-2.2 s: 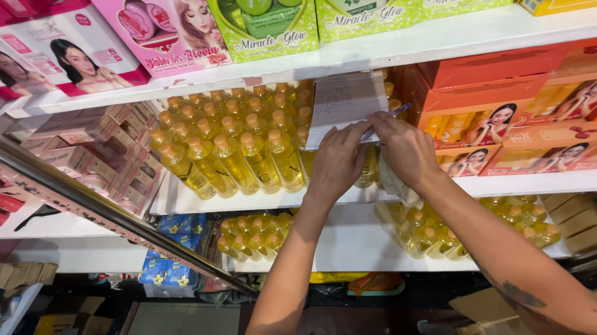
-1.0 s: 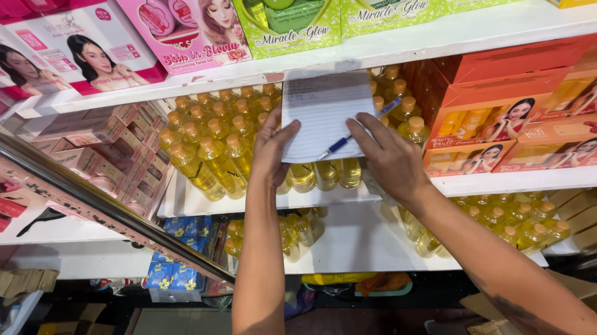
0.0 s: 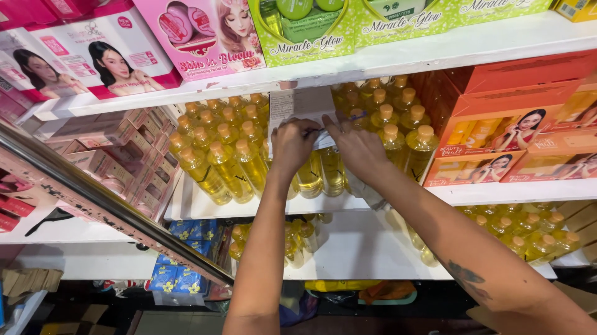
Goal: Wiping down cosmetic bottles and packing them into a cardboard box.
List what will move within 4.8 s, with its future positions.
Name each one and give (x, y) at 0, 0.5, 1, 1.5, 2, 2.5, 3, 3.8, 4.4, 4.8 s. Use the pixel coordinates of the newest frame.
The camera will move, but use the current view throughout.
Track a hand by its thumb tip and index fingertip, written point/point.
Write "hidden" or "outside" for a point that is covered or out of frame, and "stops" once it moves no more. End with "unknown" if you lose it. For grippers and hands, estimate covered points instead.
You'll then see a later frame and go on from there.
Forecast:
spiral notebook: (301, 114) (313, 121) (319, 120) stops
blue pen: (334, 126) (323, 119) stops
beige cleaning cloth: (367, 191) (401, 187) (453, 211) (480, 265) (493, 272) (488, 258) (501, 220) (480, 208) (484, 191) (550, 212)
yellow bottle with peach cap: (418, 154) (418, 154) (418, 154) (418, 154) (418, 154) (418, 154) (418, 154) (440, 163) (469, 177) (525, 204)
left hand: (318, 132)/(319, 127) (304, 131)/(303, 117) (429, 196)/(433, 168) (464, 237)/(460, 226) (479, 239)/(466, 238) (449, 230)/(442, 221) (433, 198)/(417, 171) (452, 168)/(428, 144) (451, 190)/(457, 161) (511, 219)/(533, 184)
right hand: (347, 143)/(328, 115) (400, 151)/(403, 121) (472, 196)/(474, 190) (486, 246)/(486, 230) (522, 261)/(502, 254) (515, 251)/(497, 233) (479, 244)/(490, 218) (460, 229)/(470, 207) (462, 194)/(507, 165) (530, 207)/(580, 184)

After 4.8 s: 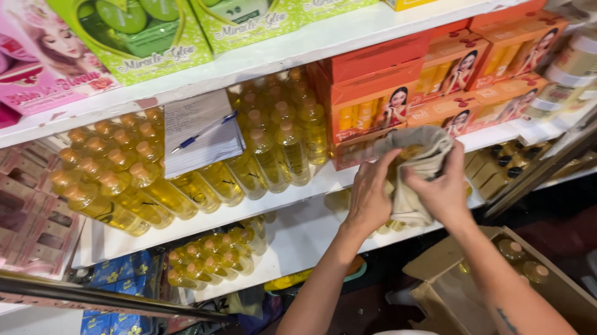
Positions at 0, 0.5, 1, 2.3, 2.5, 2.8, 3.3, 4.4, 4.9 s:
beige cleaning cloth: (420, 170) (508, 235) (525, 271) (459, 263) (465, 265) (489, 269) (503, 269) (363, 177) (311, 161)
yellow bottle with peach cap: (396, 169) (465, 227) (482, 255) (442, 260) (447, 264) (454, 276) (454, 276) (454, 276) hidden
left hand: (394, 185)/(397, 148) (473, 265)/(454, 218) (475, 283)/(471, 248) (448, 286)/(449, 256) (451, 286)/(453, 254) (454, 285)/(457, 254) (456, 274)/(455, 241) (307, 172)/(285, 146) (290, 156)/(263, 123)
right hand: (404, 170)/(435, 138) (487, 231)/(516, 196) (498, 272)/(531, 248) (457, 276)/(466, 251) (472, 283)/(471, 256) (497, 284)/(500, 265) (505, 268)/(504, 265) (355, 179)/(362, 153) (304, 166)/(312, 130)

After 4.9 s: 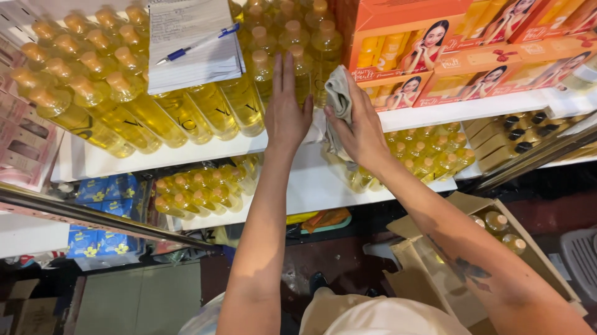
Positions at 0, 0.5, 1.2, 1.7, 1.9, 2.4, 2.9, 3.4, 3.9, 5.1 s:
beige cleaning cloth: (338, 107) (335, 103) (336, 113) (286, 125) (267, 131) (253, 158) (259, 159) (259, 157) (262, 160) (415, 226)
yellow bottle with peach cap: (298, 74) (298, 74) (298, 74) (298, 74) (298, 74) (296, 93) (304, 96) (306, 96) (307, 107) (469, 222)
yellow bottle with peach cap: (326, 56) (326, 56) (326, 56) (326, 56) (326, 56) (326, 56) (319, 54) (328, 59) (339, 82) (510, 251)
left hand: (309, 100)/(285, 52) (313, 82)/(294, 42) (325, 119)/(305, 85) (269, 134)/(277, 118) (279, 120)/(279, 127) (307, 116)/(280, 84) (320, 114)/(285, 91) (320, 116)/(286, 92) (324, 121)/(289, 97) (469, 240)/(456, 206)
right hand: (327, 111)/(347, 67) (336, 80)/(350, 56) (331, 95)/(335, 83) (295, 95)/(308, 45) (294, 97)/(292, 47) (300, 103)/(288, 62) (313, 55)/(307, 31) (324, 73)/(324, 36) (338, 107)/(336, 68) (503, 264)/(521, 240)

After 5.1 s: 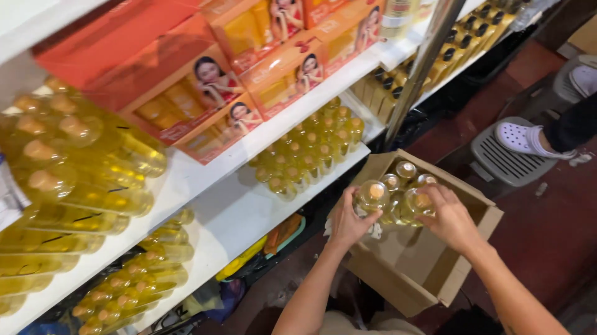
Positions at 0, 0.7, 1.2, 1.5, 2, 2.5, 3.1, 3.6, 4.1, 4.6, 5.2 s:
beige cleaning cloth: (332, 226) (348, 230) (351, 228) (354, 231) (356, 230) (358, 232) (358, 232) (357, 233) (365, 226) (374, 223) (361, 223)
yellow bottle with peach cap: hidden (395, 200) (395, 200) (395, 200) (395, 200) (395, 200) (395, 200) (395, 200) (428, 211) hidden hidden
yellow bottle with peach cap: (371, 198) (396, 212) (397, 208) (403, 209) (408, 210) (407, 211) (405, 213) (392, 208) (399, 194) (406, 197) (406, 194)
yellow bottle with peach cap: (417, 205) (417, 220) (415, 212) (418, 208) (418, 208) (425, 205) (446, 195) (457, 197) stops
yellow bottle with peach cap: hidden (431, 203) (431, 203) (431, 198) (444, 187) (461, 175) stops
left hand: (381, 213)/(357, 186) (400, 229)/(380, 203) (402, 224)/(381, 201) (406, 225)/(387, 202) (407, 225)/(392, 201) (411, 225)/(392, 203) (409, 226)/(390, 204) (400, 220)/(380, 200) (405, 206)/(389, 183) (408, 209)/(394, 183) (393, 204)/(380, 178)
right hand: (417, 220)/(420, 191) (415, 233)/(414, 211) (415, 220)/(411, 200) (442, 214)/(435, 187) (439, 203)/(444, 178) (431, 219)/(424, 193) (438, 207)/(446, 189) (414, 203)/(398, 188) (428, 221)/(428, 197) (425, 222)/(431, 193) (408, 214)/(418, 179)

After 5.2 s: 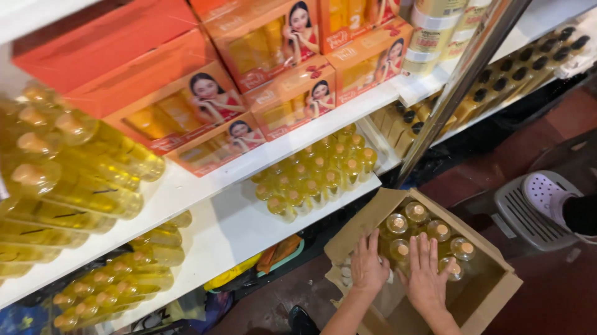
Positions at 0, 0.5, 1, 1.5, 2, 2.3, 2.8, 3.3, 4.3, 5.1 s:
beige cleaning cloth: (346, 274) (276, 276) (154, 288) (149, 228) (155, 235) (159, 239) (155, 245) (158, 238) (162, 248) (157, 230)
yellow bottle with peach cap: (75, 191) (75, 191) (75, 191) (75, 191) (91, 203) (93, 210) (93, 209) (96, 206) (115, 196) (105, 194)
yellow bottle with peach cap: (89, 163) (89, 163) (89, 163) (89, 163) (89, 163) (89, 163) (97, 163) (118, 185) (146, 190) (139, 194)
left hand: (383, 259)/(375, 228) (310, 243)/(293, 206) (177, 231)/(137, 204) (137, 225)/(86, 211) (135, 225)/(94, 221) (142, 216)/(98, 213) (139, 219)/(106, 204) (145, 214)/(110, 208) (152, 211)/(125, 191) (149, 195)/(106, 187)
right hand: (398, 272)/(415, 237) (352, 236)/(362, 201) (224, 228)/(219, 185) (144, 219)/(134, 181) (122, 214)/(131, 172) (150, 215)/(141, 166) (126, 165)/(82, 125) (127, 172)/(110, 128) (159, 191)/(162, 145) (150, 192)/(146, 146)

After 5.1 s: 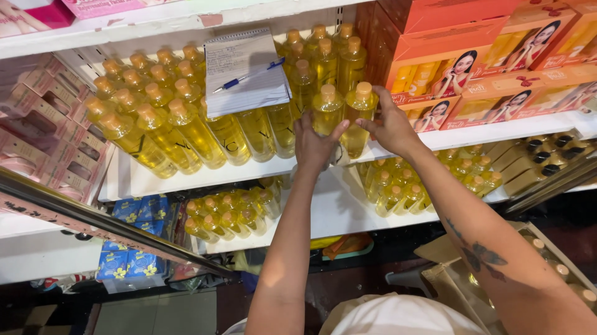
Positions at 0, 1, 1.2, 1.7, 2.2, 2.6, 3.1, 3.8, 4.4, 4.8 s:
beige cleaning cloth: (334, 156) (329, 145) (332, 146) (364, 155) (416, 205) (449, 244) (444, 253) (441, 250) (446, 246) (444, 252)
yellow bottle with peach cap: (326, 112) (334, 116) (335, 110) (367, 122) (491, 203) (516, 258) (501, 277) (489, 271) hidden hidden
yellow bottle with peach cap: (358, 119) (365, 120) (366, 119) (407, 132) (538, 216) (559, 286) (529, 297) (519, 291) (528, 297) (528, 297)
left hand: (348, 125)/(308, 110) (341, 114)/(320, 88) (356, 105)/(322, 84) (383, 127)/(352, 103) (505, 223)/(474, 188) (516, 280)/(504, 245) (493, 291)/(491, 265) (477, 284)/(491, 264) (500, 256)/(485, 230) (493, 256)/(481, 235)
right hand: (358, 122)/(372, 86) (355, 130)/(380, 90) (355, 127)/(384, 89) (401, 142)/(424, 103) (524, 227)/(554, 196) (547, 293)/(576, 271) (519, 303)/(541, 289) (508, 302)/(526, 283) (480, 283)/(500, 259) (480, 280)/(497, 259)

